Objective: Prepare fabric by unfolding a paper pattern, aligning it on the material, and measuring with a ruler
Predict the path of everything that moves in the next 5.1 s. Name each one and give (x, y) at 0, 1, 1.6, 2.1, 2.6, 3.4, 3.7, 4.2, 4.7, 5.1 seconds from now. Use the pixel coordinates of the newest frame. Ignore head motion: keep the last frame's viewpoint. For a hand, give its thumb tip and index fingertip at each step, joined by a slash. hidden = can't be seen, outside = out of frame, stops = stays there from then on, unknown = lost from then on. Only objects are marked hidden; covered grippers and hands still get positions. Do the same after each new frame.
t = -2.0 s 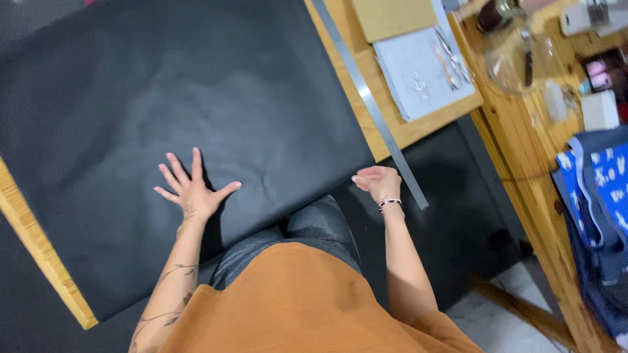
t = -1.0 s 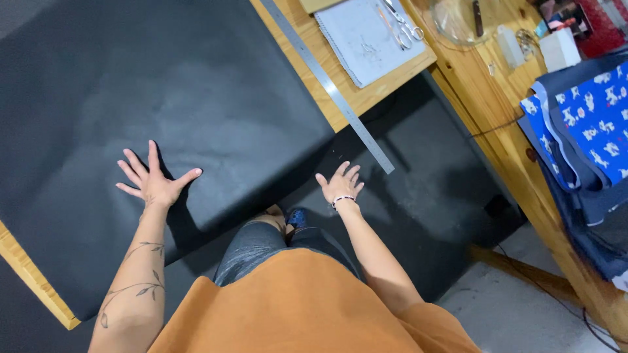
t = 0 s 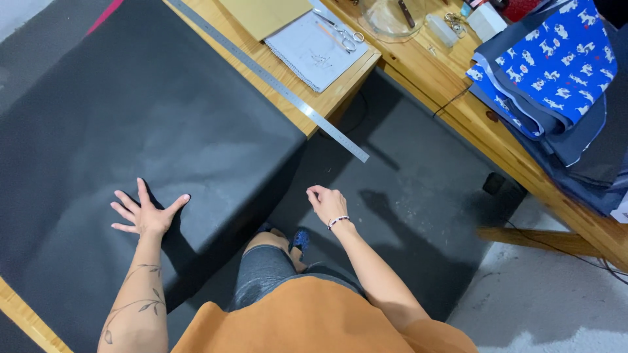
black fabric sheet: (137, 147) (137, 147) (137, 147) (107, 168) (104, 162) (91, 167) stops
left hand: (189, 196)/(139, 181) (189, 197)/(141, 181) (187, 197)/(140, 181) (187, 196)/(145, 182) (190, 194)/(147, 181) (184, 193)/(139, 187) (179, 191)/(139, 186) (165, 191)/(129, 188) (169, 193)/(131, 186) (171, 195)/(135, 187)
right hand: (310, 192)/(308, 194) (299, 200)/(297, 199) (285, 170)/(283, 168) (250, 151)/(256, 125) (255, 149)/(258, 123) (254, 150)/(256, 123) (256, 150)/(255, 124) (259, 149)/(254, 126) (261, 148)/(258, 129) (263, 148)/(261, 129)

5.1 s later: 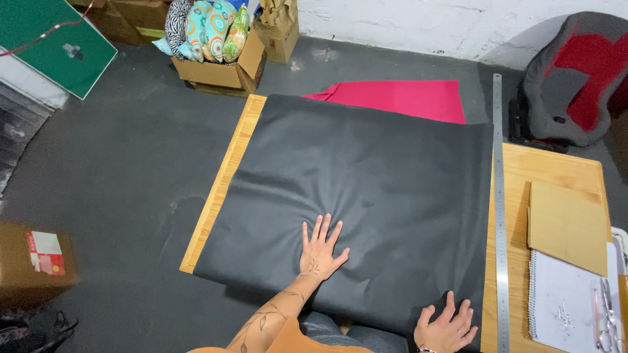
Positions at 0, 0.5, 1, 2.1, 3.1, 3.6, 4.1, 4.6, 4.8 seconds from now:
long metal ruler: (499, 218) (499, 218) (499, 218) (499, 218) (497, 218) (514, 222) (486, 237) (459, 244) (450, 250)
left hand: (348, 250)/(340, 221) (347, 250)/(341, 221) (347, 250)/(341, 222) (271, 214)/(261, 199) (228, 227)/(221, 237) (228, 226)/(220, 237) (226, 222)/(213, 234) (226, 220)/(214, 236) (225, 221)/(210, 238)
right hand: (435, 308)/(452, 296) (434, 308)/(453, 296) (433, 308)/(452, 295) (441, 309)/(457, 298) (486, 334)/(494, 343) (503, 338)/(507, 346) outside outside outside

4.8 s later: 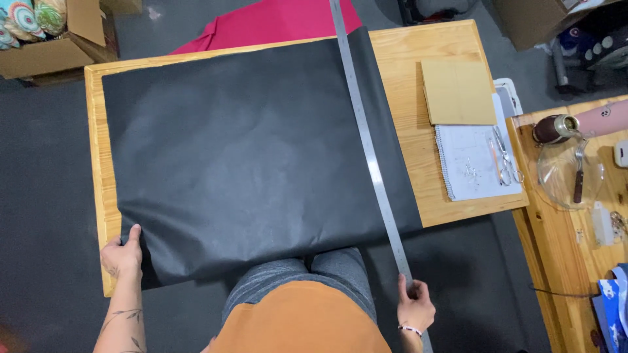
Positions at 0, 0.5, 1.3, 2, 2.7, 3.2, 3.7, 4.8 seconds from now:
long metal ruler: (370, 157) (370, 145) (371, 124) (369, 126) (364, 127) (357, 98) (351, 61) (400, 166)
left hand: (136, 226)/(127, 251) (141, 224)/(120, 236) (140, 222)/(124, 236) (141, 223)/(129, 238) (138, 249)/(130, 251) (128, 169)/(116, 172) (142, 118)/(116, 108) (211, 265)/(199, 251)
right hand: (403, 276)/(408, 286) (394, 266)/(405, 258) (355, 195)/(370, 176) (359, 210)/(374, 191) (355, 227)/(376, 200) (340, 158)/(362, 136) (330, 113)/(354, 95) (372, 233)/(381, 211)

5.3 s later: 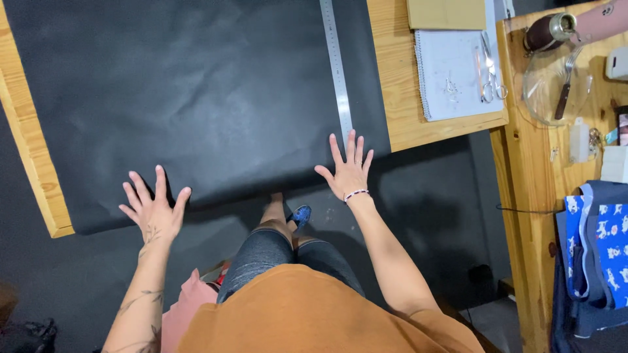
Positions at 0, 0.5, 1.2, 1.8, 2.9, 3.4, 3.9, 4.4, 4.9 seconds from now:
black fabric sheet: (201, 88) (201, 88) (201, 88) (201, 88) (201, 88) (201, 88) (201, 88) (216, 80) (218, 87)
long metal ruler: (338, 71) (338, 71) (338, 71) outside (382, 38) (458, 86) (408, 93) (406, 106) (414, 123)
left hand: (187, 189)/(160, 169) (181, 140)/(152, 120) (178, 82)/(146, 58) (336, 102)/(346, 85) (349, 113)/(345, 94) (361, 124)/(350, 94) (358, 126)/(349, 93) stops
right hand: (316, 166)/(332, 136) (310, 116)/(327, 87) (304, 58)/(324, 27) (338, 59)/(341, 23) (359, 128)/(358, 99) (384, 187)/(375, 189) (356, 175)/(352, 173) (365, 186)/(365, 192) (367, 187)/(372, 196)

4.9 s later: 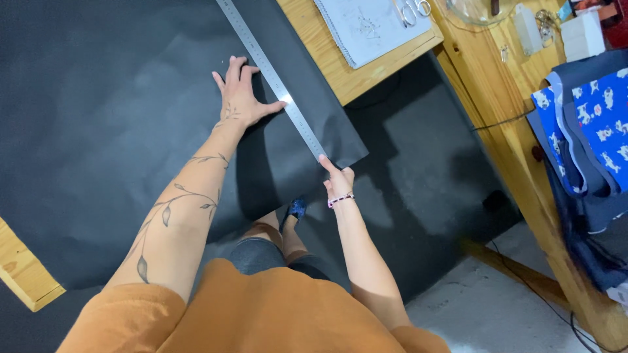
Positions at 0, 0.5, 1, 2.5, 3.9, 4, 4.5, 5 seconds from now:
black fabric sheet: (142, 113) (148, 121) (146, 123) (143, 123) (144, 121) (145, 120) (148, 117) (161, 133)
long metal ruler: (269, 76) (279, 89) (280, 94) (277, 89) (272, 84) (273, 84) (269, 76) (281, 81)
left hand: (284, 105)/(258, 73) (282, 106)/(258, 72) (279, 109)/(257, 73) (283, 107)/(257, 74) (282, 108)/(257, 74) (283, 108)/(256, 74) (249, 203)/(247, 199) (156, 252)/(180, 249)
right hand: (321, 158)/(332, 165) (327, 167)/(333, 176) (329, 170)/(337, 173) (331, 175)/(338, 173) (328, 174)/(335, 173) (329, 174)/(336, 173) (332, 173)/(338, 170) (334, 163)/(341, 160)

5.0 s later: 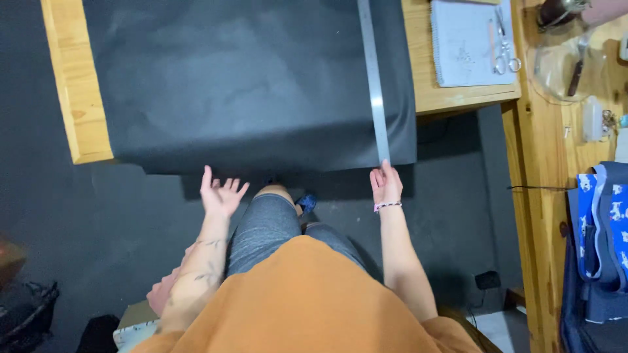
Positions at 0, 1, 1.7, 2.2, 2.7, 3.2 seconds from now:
black fabric sheet: (250, 74) (272, 70) (257, 43) (244, 49) stops
long metal ruler: (373, 74) (380, 30) (371, 30) outside outside outside
left hand: (208, 164)/(218, 177) (147, 192)/(146, 196) (159, 184)/(134, 197) (285, 129)/(235, 96) (289, 142)/(239, 94) (275, 146)/(237, 92)
right hand: (384, 162)/(388, 165) (397, 153)/(405, 160) (386, 144)/(402, 141) (397, 132)/(407, 116) (421, 133)/(427, 118) (406, 101)/(444, 70)

